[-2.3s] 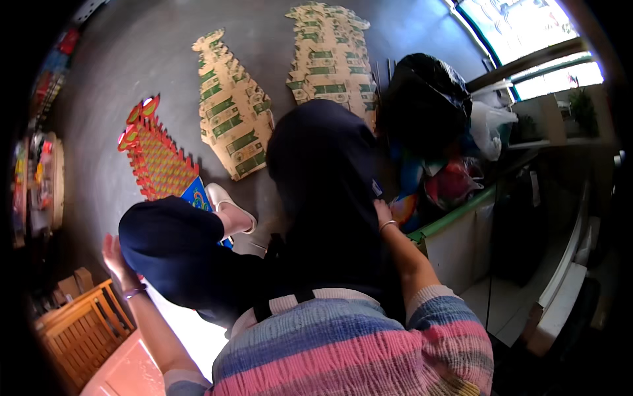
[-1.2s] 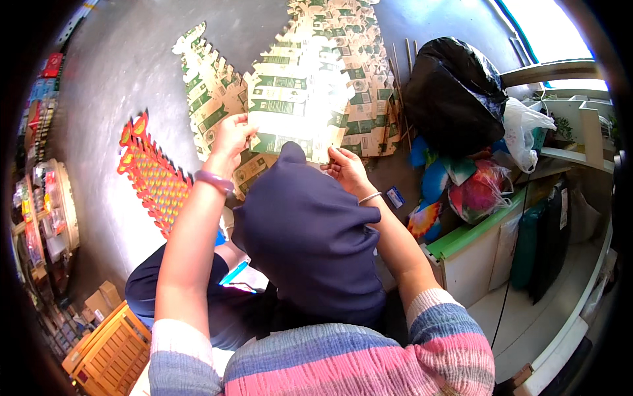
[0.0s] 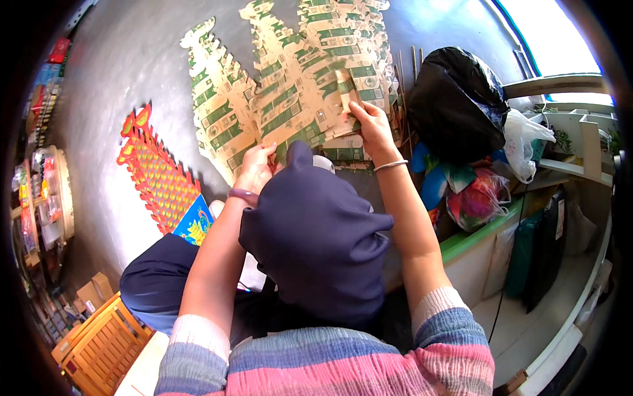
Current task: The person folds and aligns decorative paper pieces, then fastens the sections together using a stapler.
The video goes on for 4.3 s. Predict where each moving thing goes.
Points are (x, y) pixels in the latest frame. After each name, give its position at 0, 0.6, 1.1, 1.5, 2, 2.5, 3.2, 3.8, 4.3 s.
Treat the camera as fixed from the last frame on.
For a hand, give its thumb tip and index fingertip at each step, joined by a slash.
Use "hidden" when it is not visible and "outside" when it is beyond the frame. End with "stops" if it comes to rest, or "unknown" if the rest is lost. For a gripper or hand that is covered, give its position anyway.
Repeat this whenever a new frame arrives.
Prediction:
green-scaled paper cutout with cardboard-print back: (297, 94) (310, 94) (306, 95) (278, 84) (282, 89) (274, 63) (228, 151) (232, 142) (178, 128)
left hand: (277, 144)/(274, 146) (293, 140)/(288, 142) (279, 141)/(274, 146) (254, 125)/(249, 127) (251, 131)/(245, 135) (212, 145)/(210, 143) (225, 192)/(230, 189) (143, 306)/(148, 238) (70, 274)/(64, 259)
right hand: (351, 104)/(343, 105) (365, 105)/(363, 101) (375, 105)/(362, 113) (400, 123)/(405, 122) (342, 85)/(323, 89) outside (241, 221)/(235, 211) (269, 143)/(251, 89) (362, 132)/(367, 116)

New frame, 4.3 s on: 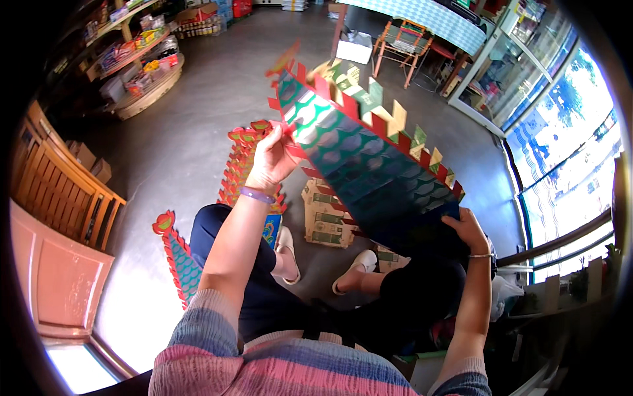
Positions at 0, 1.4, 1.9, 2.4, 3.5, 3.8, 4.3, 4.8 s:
green-scaled paper cutout with cardboard-print back: (371, 168) (402, 207) (414, 215) (409, 220) (375, 199) (369, 195) (395, 211) (403, 236)
white stapler: hidden hidden hidden hidden hidden (367, 311) (468, 275) (462, 230)
left hand: (274, 128)/(288, 121) (427, 184)/(437, 172) (428, 188)/(435, 178) (431, 182)/(433, 173) unknown
right hand: (444, 219)/(445, 217) (448, 135)/(453, 115) (460, 141)/(468, 131) (460, 141)/(469, 139) (370, 316)/(376, 312) (362, 319)/(374, 313) (455, 285)/(448, 272) (454, 258)/(458, 239)

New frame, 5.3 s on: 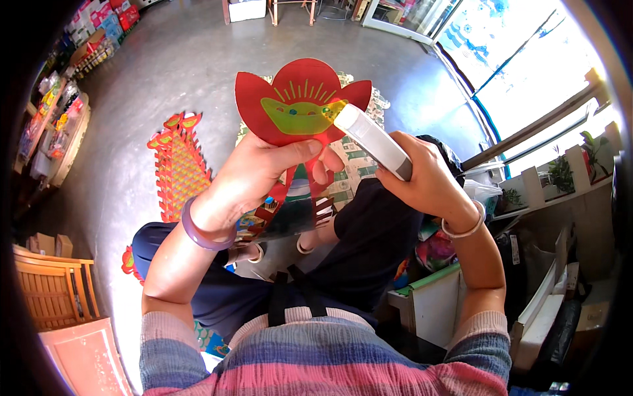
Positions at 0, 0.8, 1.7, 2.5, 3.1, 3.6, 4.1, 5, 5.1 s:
green-scaled paper cutout with cardboard-print back: (295, 198) (278, 176) (262, 183) (265, 183) (317, 128) (311, 145) (303, 146) (276, 130) (276, 131)
white stapler: (374, 142) (378, 139) (361, 142) (360, 123) (465, 39) (464, 37) (456, 36) (383, 134) (383, 134)
left hand: (319, 144)/(334, 134) (299, 100)/(312, 86) (296, 77)/(309, 67) (278, 63)/(300, 56) (266, 163)/(266, 142) (265, 161)/(263, 155) (259, 159)/(258, 154) (231, 122)/(227, 118) (228, 123)/(228, 115)
right hand: (384, 175)/(383, 150) (406, 155)/(398, 119) (405, 148)/(386, 112) (406, 129)/(396, 105) (482, 60)/(482, 35) (481, 59)/(482, 36) (474, 54)/(473, 19) (413, 145)/(399, 115) (412, 146)/(399, 116)

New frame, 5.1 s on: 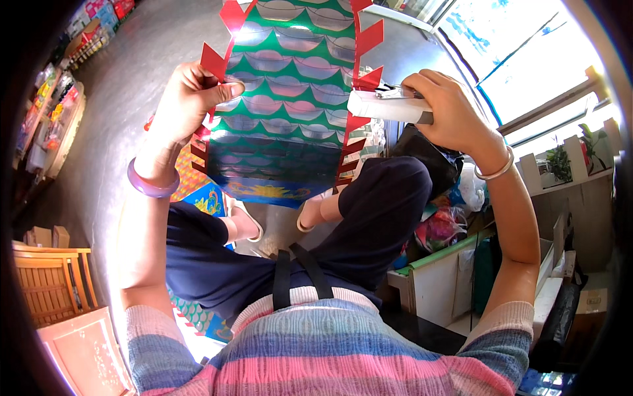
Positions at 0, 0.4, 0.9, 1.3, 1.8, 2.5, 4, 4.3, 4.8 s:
green-scaled paper cutout with cardboard-print back: (285, 99) (278, 109) (241, 104) (240, 107) (237, 112) (238, 115) (236, 173) (232, 178) (231, 184)
white stapler: (390, 105) (382, 102) (386, 126) (373, 159) (361, 166) (352, 169) (287, 234) stops
left hand: (236, 90)/(236, 83) (237, 87)/(235, 80) (175, 48)/(176, 42) (170, 41)/(172, 33) (173, 40)/(175, 30) (170, 38)/(172, 30) (247, 223)/(244, 221) (242, 228)/(237, 227) (242, 231)/(239, 227)
right hand: (418, 118)/(406, 89) (413, 115)/(404, 89) (410, 134)/(401, 107) (398, 156)/(385, 134) (389, 165)/(379, 143) (381, 170)/(375, 153) (295, 258)/(299, 246) (295, 263)/(297, 246) (292, 265)/(296, 247)

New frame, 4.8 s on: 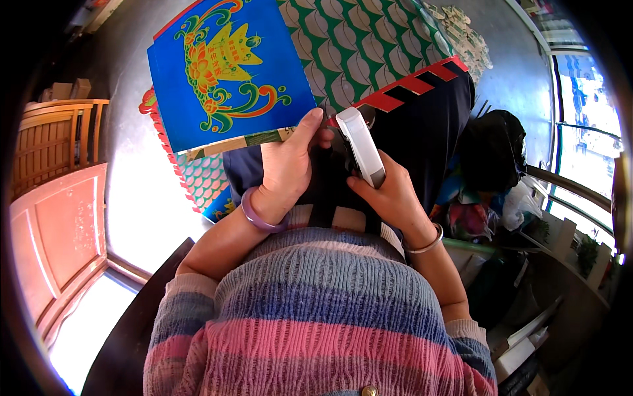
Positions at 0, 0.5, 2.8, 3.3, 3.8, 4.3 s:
green-scaled paper cutout with cardboard-print back: (331, 54) (329, 57) (193, 179) (173, 148) stops
white stapler: (360, 147) hidden outside (409, 65) (399, 130) (390, 172)
tan and green printed paper cutout: hidden hidden hidden (448, 56) (448, 56) (443, 73)
left hand: (316, 114)/(312, 109) (317, 116)/(314, 108) (263, 226)/(259, 226) (218, 172)/(224, 171) (169, 10)/(170, 8) (373, 12)/(371, 13)

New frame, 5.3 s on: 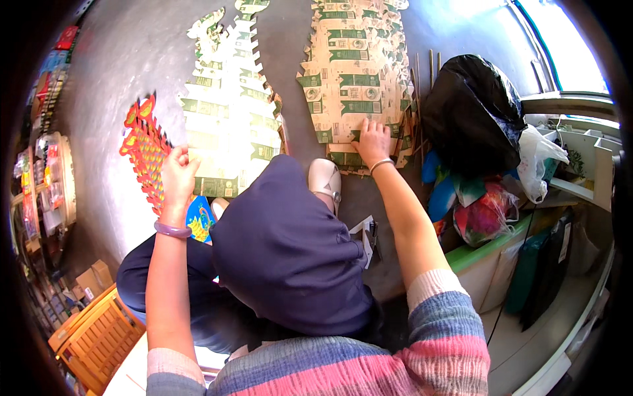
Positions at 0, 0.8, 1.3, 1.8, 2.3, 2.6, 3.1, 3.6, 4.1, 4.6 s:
tan and green printed paper cutout: (229, 119) (245, 139) (225, 245) (249, 243) (154, 225) hidden hidden hidden hidden hidden
green-scaled paper cutout with blue base: (354, 79) outside (190, 186) (192, 204) (209, 203) (205, 179) (173, 147) (125, 236) (149, 325) (167, 327)
left hand: (197, 159)/(195, 149) (190, 183)/(199, 151) (167, 234)/(172, 218) (166, 259)/(158, 229) (169, 265)/(166, 242) (146, 256)/(162, 219) (93, 240)/(91, 233) (43, 309)/(39, 302) unknown
right hand: (358, 138)/(367, 119) outside (236, 271)/(235, 264) (226, 277)/(209, 262) (204, 264)/(199, 224) (303, 359)/(265, 290) (497, 171)/(505, 116) (393, 41)/outside unknown

